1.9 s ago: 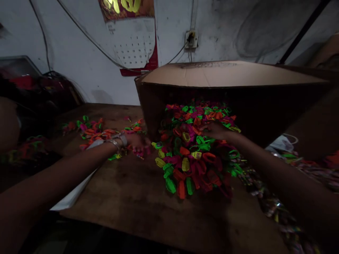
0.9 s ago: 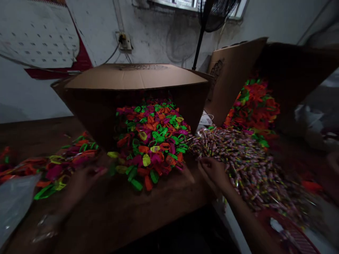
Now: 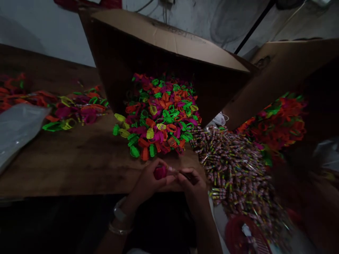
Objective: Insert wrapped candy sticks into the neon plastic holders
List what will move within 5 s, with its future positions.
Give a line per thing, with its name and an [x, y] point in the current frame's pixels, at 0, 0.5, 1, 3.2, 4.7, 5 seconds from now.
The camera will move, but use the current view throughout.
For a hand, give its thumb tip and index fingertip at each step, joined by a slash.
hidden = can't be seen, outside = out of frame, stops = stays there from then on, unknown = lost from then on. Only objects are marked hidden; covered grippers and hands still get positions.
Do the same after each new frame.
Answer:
magenta plastic holder: [160, 171] [154, 167] [162, 175] hidden hidden hidden
wrapped candy stick: [175, 171] [163, 171] [172, 170] hidden hidden hidden
left hand: [174, 177]/[167, 169] [155, 158]/[158, 155] [170, 181]/[170, 166] [173, 145]/[179, 142] [174, 179]/[174, 168] [176, 178]/[172, 175]
right hand: [179, 174]/[181, 173] [167, 169]/[169, 167] [175, 169]/[176, 164] unknown

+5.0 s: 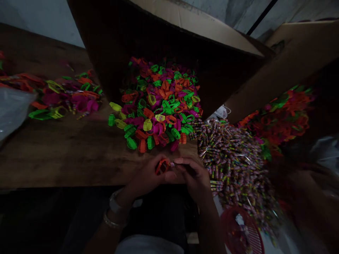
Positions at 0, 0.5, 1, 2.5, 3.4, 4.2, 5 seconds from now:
orange plastic holder: [163, 167] [160, 158] hidden [55, 119] stops
wrapped candy stick: [177, 166] [175, 158] hidden hidden hidden hidden hidden
magenta plastic holder: hidden hidden hidden [159, 159] [164, 170] [165, 171] [83, 103]
wrapped candy stick: hidden hidden hidden hidden [182, 164] [179, 171] hidden
left hand: [174, 172]/[170, 169] [168, 167]/[164, 153] [74, 107]/[81, 106] [162, 162]/[162, 152] [171, 173]/[173, 164] [176, 175]/[174, 175] [81, 112]/[97, 112]
right hand: [178, 165]/[174, 162] [175, 160]/[172, 158] [196, 164]/[195, 157] [202, 137]/[198, 129] [183, 164]/[183, 151] [187, 176]/[181, 173] [178, 162]/[186, 147]

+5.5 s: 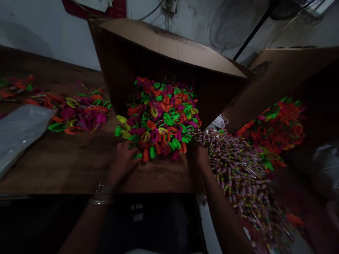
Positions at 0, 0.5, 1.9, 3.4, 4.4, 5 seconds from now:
green plastic holder: [137, 155] [153, 167] [157, 172] hidden hidden hidden
wrapped candy stick: hidden [174, 162] [172, 172] hidden hidden hidden
orange plastic holder: [146, 155] [146, 155] [146, 155] [145, 150] [148, 169] [147, 170]
left hand: [141, 157]/[139, 155] [163, 171]/[160, 169] [167, 171]/[167, 177] [152, 154]/[150, 155] [159, 173]/[157, 164] [159, 168]/[157, 172]
right hand: [193, 148]/[191, 147] [173, 164]/[176, 155] [176, 173]/[171, 171] [197, 145]/[194, 145] [168, 167]/[168, 163] [169, 168]/[163, 168]

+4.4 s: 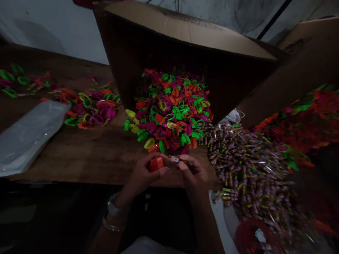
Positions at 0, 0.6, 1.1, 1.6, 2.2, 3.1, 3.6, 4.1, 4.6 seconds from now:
orange plastic holder: [156, 164] [156, 165] [114, 122] hidden hidden hidden hidden hidden hidden
wrapped candy stick: [177, 161] [174, 164] [109, 105] hidden hidden hidden hidden hidden hidden
yellow plastic holder: [149, 143] [149, 143] [149, 143] [155, 150] [163, 160] [164, 160] [127, 121] [123, 128] [123, 128]
wrapped candy stick: hidden hidden hidden hidden [207, 136] [177, 160] [114, 117] [109, 128] [109, 128]
orange plastic holder: [153, 149] [153, 149] [153, 149] [153, 149] [153, 149] [153, 149] [153, 149] [152, 147] [164, 154]
left hand: [168, 169]/[166, 160] [168, 164]/[166, 168] [117, 117]/[120, 126] unknown
right hand: [177, 163]/[177, 159] [179, 164]/[172, 164] [186, 156]/[189, 140] [211, 141]/[209, 142] [202, 138]/[200, 138] [178, 160]/[174, 158] [195, 150]/[197, 140] [201, 140]/[198, 140] [177, 159]/[173, 155]

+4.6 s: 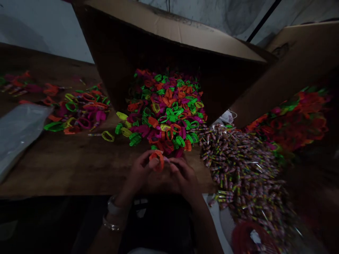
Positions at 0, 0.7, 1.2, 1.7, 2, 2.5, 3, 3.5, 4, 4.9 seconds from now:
orange plastic holder: [157, 159] [160, 167] [158, 166] [78, 100] hidden hidden hidden hidden hidden hidden
wrapped candy stick: [168, 162] [174, 166] [172, 166] hidden hidden hidden hidden hidden hidden hidden
green plastic holder: [154, 148] [154, 148] [154, 148] [154, 148] [156, 152] [162, 168] [158, 173] [160, 175] [160, 176] [60, 100]
wrapped candy stick: hidden hidden hidden hidden hidden [186, 156] [174, 169] [175, 170] [174, 170] hidden
left hand: [160, 159]/[160, 154] [169, 172]/[166, 167] [167, 168]/[166, 166] [89, 127]/[101, 122] [154, 148]/[151, 152] [166, 168]/[155, 170] [171, 178]/[166, 173] [173, 182]/[166, 178] [171, 168]/[169, 176] [154, 143]/[154, 138]
right hand: [171, 165]/[167, 160] [179, 167]/[173, 166] [179, 165]/[169, 165] [198, 155]/[198, 147] [190, 144]/[190, 143] [193, 156]/[191, 153] [180, 168]/[179, 166] [182, 170]/[180, 169] [182, 166]/[173, 169] [197, 142]/[196, 136]

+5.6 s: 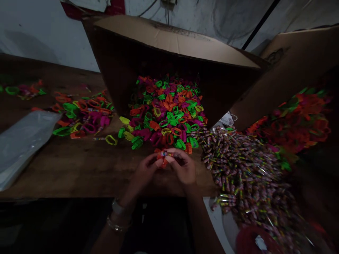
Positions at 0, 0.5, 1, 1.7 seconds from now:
orange plastic holder: [160, 158] [161, 165] [163, 183] [162, 175]
wrapped candy stick: [167, 154] [175, 161] [174, 171] [174, 171]
left hand: [164, 162]/[163, 156] [164, 169]/[161, 161] [167, 172]/[168, 172] [169, 173]/[167, 176]
right hand: [167, 157]/[168, 152] [174, 163]/[176, 160] [176, 169]/[173, 169] [172, 171]/[171, 171]

